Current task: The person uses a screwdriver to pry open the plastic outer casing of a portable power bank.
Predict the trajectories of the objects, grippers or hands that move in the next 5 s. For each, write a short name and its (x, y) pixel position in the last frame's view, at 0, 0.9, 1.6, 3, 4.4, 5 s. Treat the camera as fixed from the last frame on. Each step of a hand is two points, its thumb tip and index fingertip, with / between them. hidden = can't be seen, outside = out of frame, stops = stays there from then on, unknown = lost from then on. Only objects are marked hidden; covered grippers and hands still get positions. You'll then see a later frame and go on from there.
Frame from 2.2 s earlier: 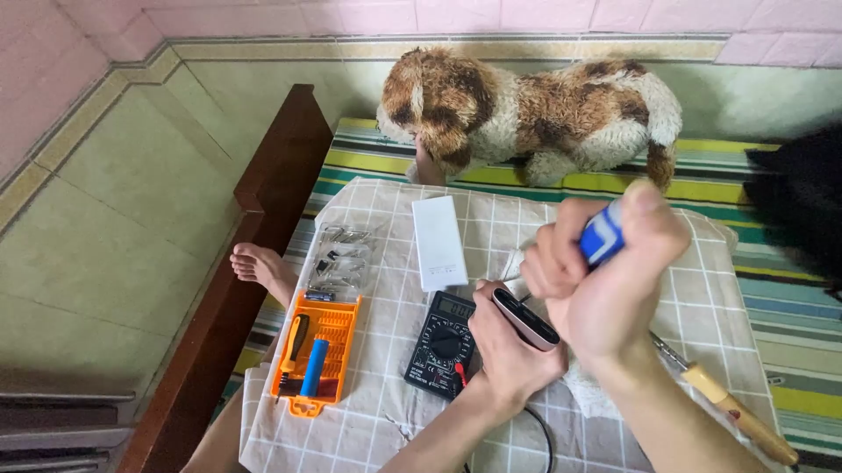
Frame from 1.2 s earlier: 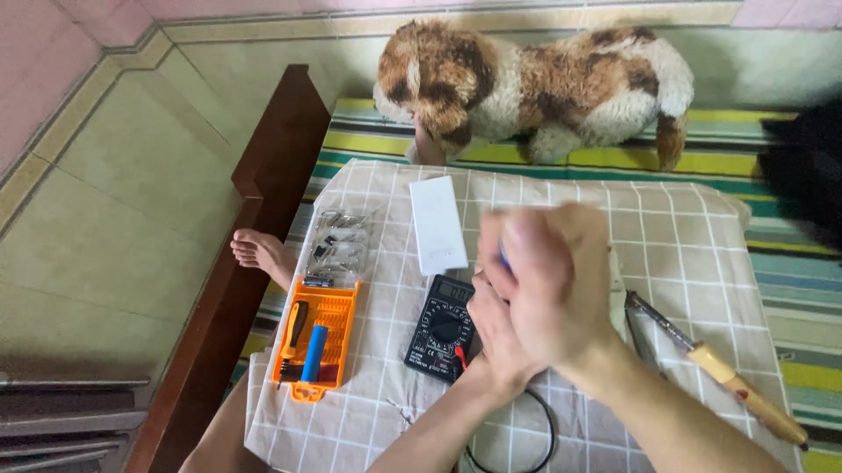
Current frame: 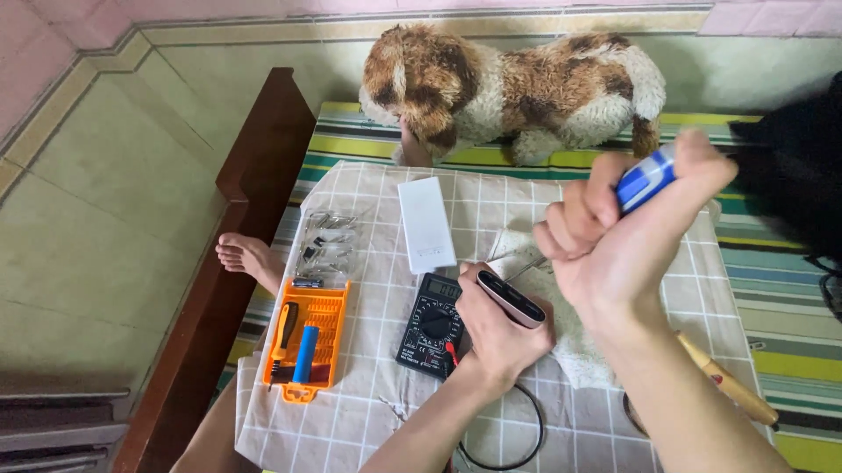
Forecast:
blue-handled screwdriver: (629, 192) (716, 153) (641, 204) (600, 225) (668, 222) (655, 239)
pink power bank with black ends: (509, 304) (542, 324) (538, 309) (518, 308) (521, 303) (523, 298)
left hand: (526, 293)/(496, 269) (578, 314)/(524, 281) (584, 307)/(508, 267) (551, 299)/(498, 269) (562, 303)/(494, 262) (568, 300)/(498, 262)
right hand: (710, 141)/(628, 223) (835, 81)/(702, 194) (711, 159)/(641, 239) (653, 172)/(606, 253) (722, 172)/(664, 256) (708, 199)/(657, 277)

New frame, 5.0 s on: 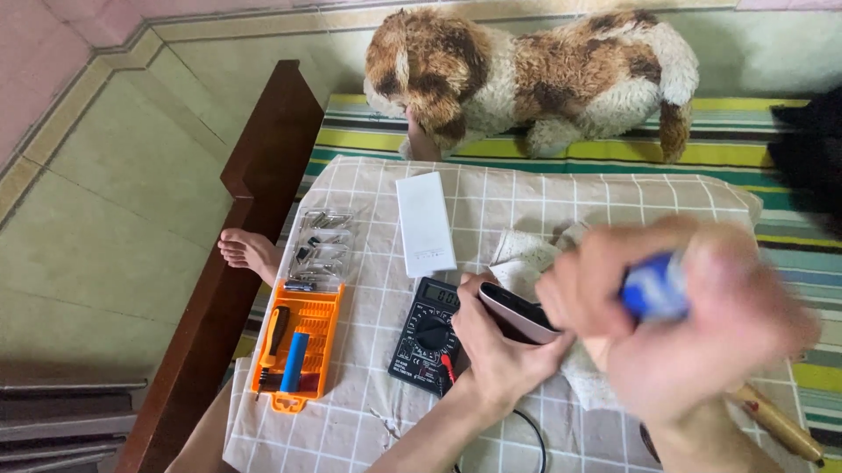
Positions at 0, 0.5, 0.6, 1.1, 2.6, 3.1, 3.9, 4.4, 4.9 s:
blue-handled screwdriver: (645, 289) (609, 211) (608, 246) (637, 234) hidden outside outside outside (628, 397)
pink power bank with black ends: (517, 317) (510, 322) (512, 320) (514, 328) (534, 404) outside (572, 448) (509, 414) (512, 385)
left hand: (567, 319)/(490, 276) (559, 327)/(486, 282) (559, 323)/(486, 281) (560, 329)/(488, 285) outside outside outside/(634, 442) (536, 425)/(566, 401) (533, 404)/(558, 368)
right hand: (709, 253)/(652, 328) (663, 122)/(613, 251) (652, 162)/(614, 278) (704, 147)/(638, 271) unknown

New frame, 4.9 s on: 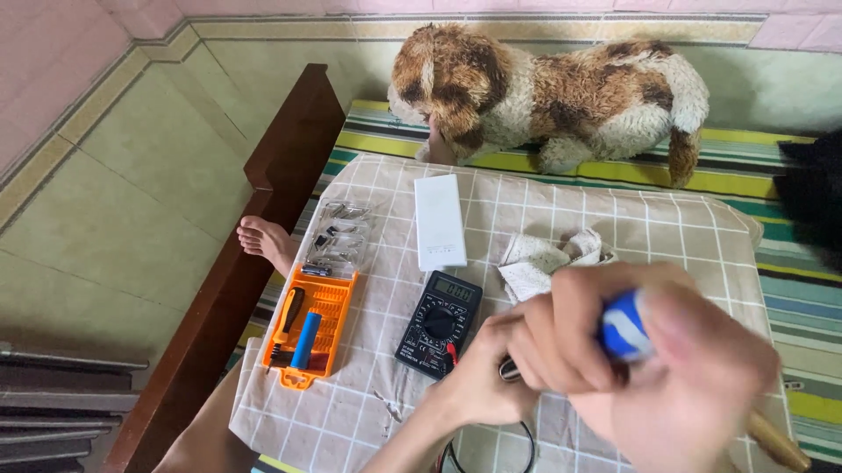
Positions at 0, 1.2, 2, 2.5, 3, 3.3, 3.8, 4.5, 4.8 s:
blue-handled screwdriver: (618, 330) (569, 460) (544, 256) (589, 241) (597, 267) (569, 308) (564, 343) (581, 395) (632, 400)
pink power bank with black ends: (513, 368) (510, 344) (463, 343) (497, 370) (505, 362) (523, 364) (522, 440) (487, 439) (498, 430)
left hand: (532, 386)/(556, 353) (545, 387)/(545, 334) (495, 348)/(493, 309) (550, 389)/(492, 338) (581, 407)/(495, 319) (538, 404)/(501, 341) (502, 466)/(538, 432) (492, 471)/(511, 444) (520, 461)/(537, 445)
right hand: (645, 300)/(609, 380) (608, 436)/outside (513, 223)/(518, 233) (561, 194)/(539, 205) (611, 272)/(539, 259) (574, 313)/(512, 299) (547, 389)/(504, 351) (578, 441)/(541, 432) (660, 381)/(624, 453)

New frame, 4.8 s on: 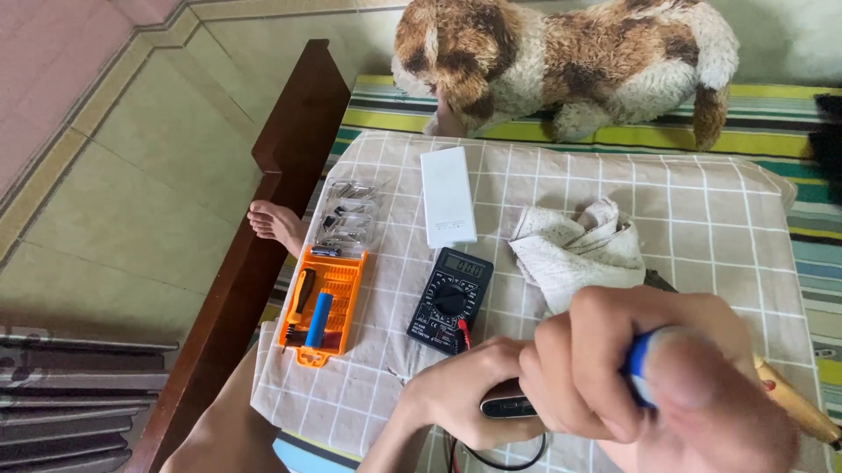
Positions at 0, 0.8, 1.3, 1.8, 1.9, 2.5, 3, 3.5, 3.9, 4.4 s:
blue-handled screwdriver: (639, 368) (661, 386) (539, 397) (621, 453) (640, 435) (629, 442) (552, 405) (650, 258) (662, 280) (708, 338)
pink power bank with black ends: (510, 401) (508, 381) (509, 351) (503, 356) (504, 353) (505, 357) (497, 364) (534, 372) (534, 389) (533, 390)
left hand: (532, 431)/(550, 415) (525, 416)/(539, 399) (523, 382)/(560, 346) (527, 381)/(555, 354) (526, 382)/(553, 358) (532, 391)/(548, 372) (525, 381)/(532, 379) (533, 398)/(576, 373) (532, 417)/(578, 393) (538, 418)/(582, 395)
right hand: (668, 346)/(631, 423) (713, 386)/(628, 430) outside (656, 452)/outside (689, 438)/outside (616, 384)/(621, 454) (585, 391)/(557, 434) (695, 186)/(651, 290) (719, 210)/(656, 306) (805, 299)/(708, 352)

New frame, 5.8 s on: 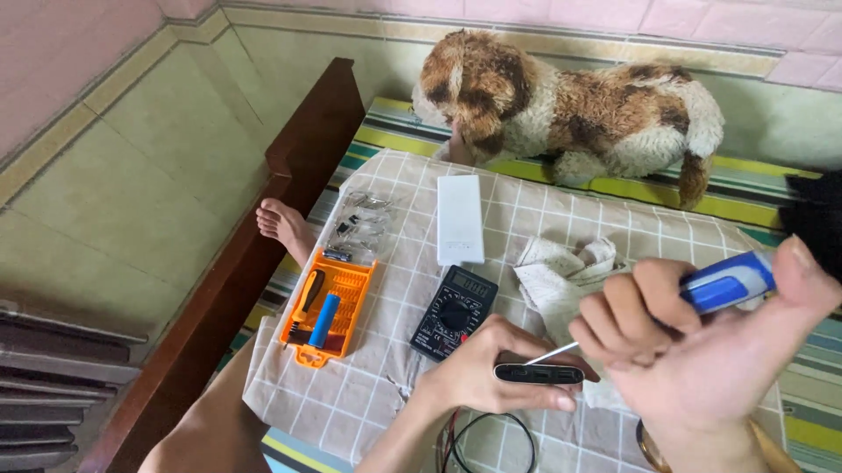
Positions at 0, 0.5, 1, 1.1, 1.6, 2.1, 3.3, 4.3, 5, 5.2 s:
blue-handled screwdriver: (691, 296) (710, 322) (692, 303) (714, 332) (646, 269) (631, 268) (721, 360) (749, 285) (715, 343) (718, 325)
pink power bank with black ends: (538, 372) (529, 354) (534, 355) (531, 358) (537, 367) (536, 361) (566, 406) (557, 410) (549, 390) (552, 381)
left hand: (566, 408)/(569, 385) (560, 378)/(546, 369) (564, 383)/(551, 374) (563, 385)/(550, 375) (568, 400)/(582, 370) (567, 393)/(581, 366) (596, 438)/(577, 421) (585, 445)/(600, 414) (580, 421)/(573, 399) (583, 412)/(564, 398)
right hand: (796, 258)/(698, 332) (650, 289)/(667, 351) (686, 270)/(686, 324) (670, 302)/(675, 355) (633, 228)/(645, 273) (621, 223)/(637, 265) (649, 327)/(678, 391) (705, 262)/(727, 321) (824, 353)/(687, 385) outside/(702, 361)

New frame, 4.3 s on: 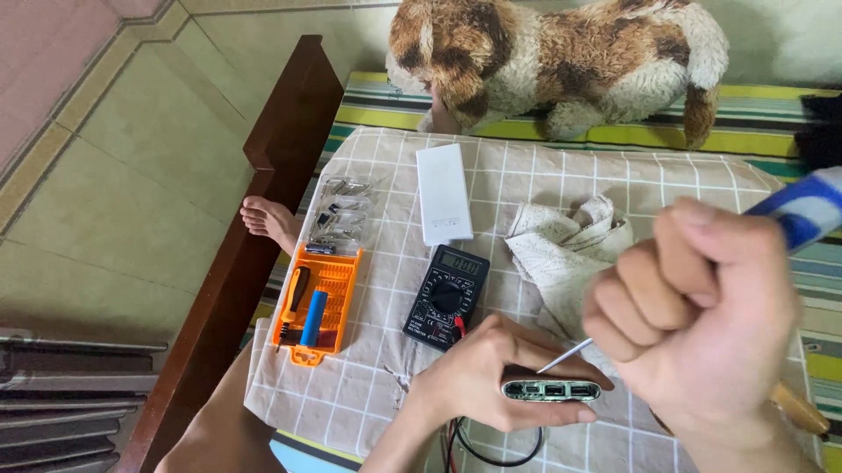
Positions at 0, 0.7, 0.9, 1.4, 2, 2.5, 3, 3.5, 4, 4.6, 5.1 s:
blue-handled screwdriver: (743, 243) (695, 325) (705, 297) (681, 218) (534, 256) (519, 268) (503, 248) (644, 270) (616, 272) (768, 344) (776, 387)
pink power bank with black ends: (550, 388) (543, 367) (544, 358) (516, 346) (554, 416) (552, 425) (537, 385) (531, 354) (543, 361) (580, 378) (588, 383)
left hand: (582, 423)/(596, 389) (577, 397)/(568, 374) (579, 387)/(558, 373) (525, 346)/(554, 321) (574, 455)/(583, 443) (574, 462)/(578, 435) (576, 424)/(543, 388) (600, 368)/(485, 310) (596, 370)/(529, 318) (639, 403)/(560, 331) (644, 405)/(566, 337)
right hand: (691, 221)/(720, 287) (820, 347)/(672, 368) outside/(692, 336) (798, 160)/(690, 245) (544, 223)/(535, 278) (522, 246)/(523, 290) (499, 239)/(506, 277) (660, 240)/(621, 306) (566, 285)/(545, 266) (661, 332)/(676, 347) (713, 400)/(726, 428)

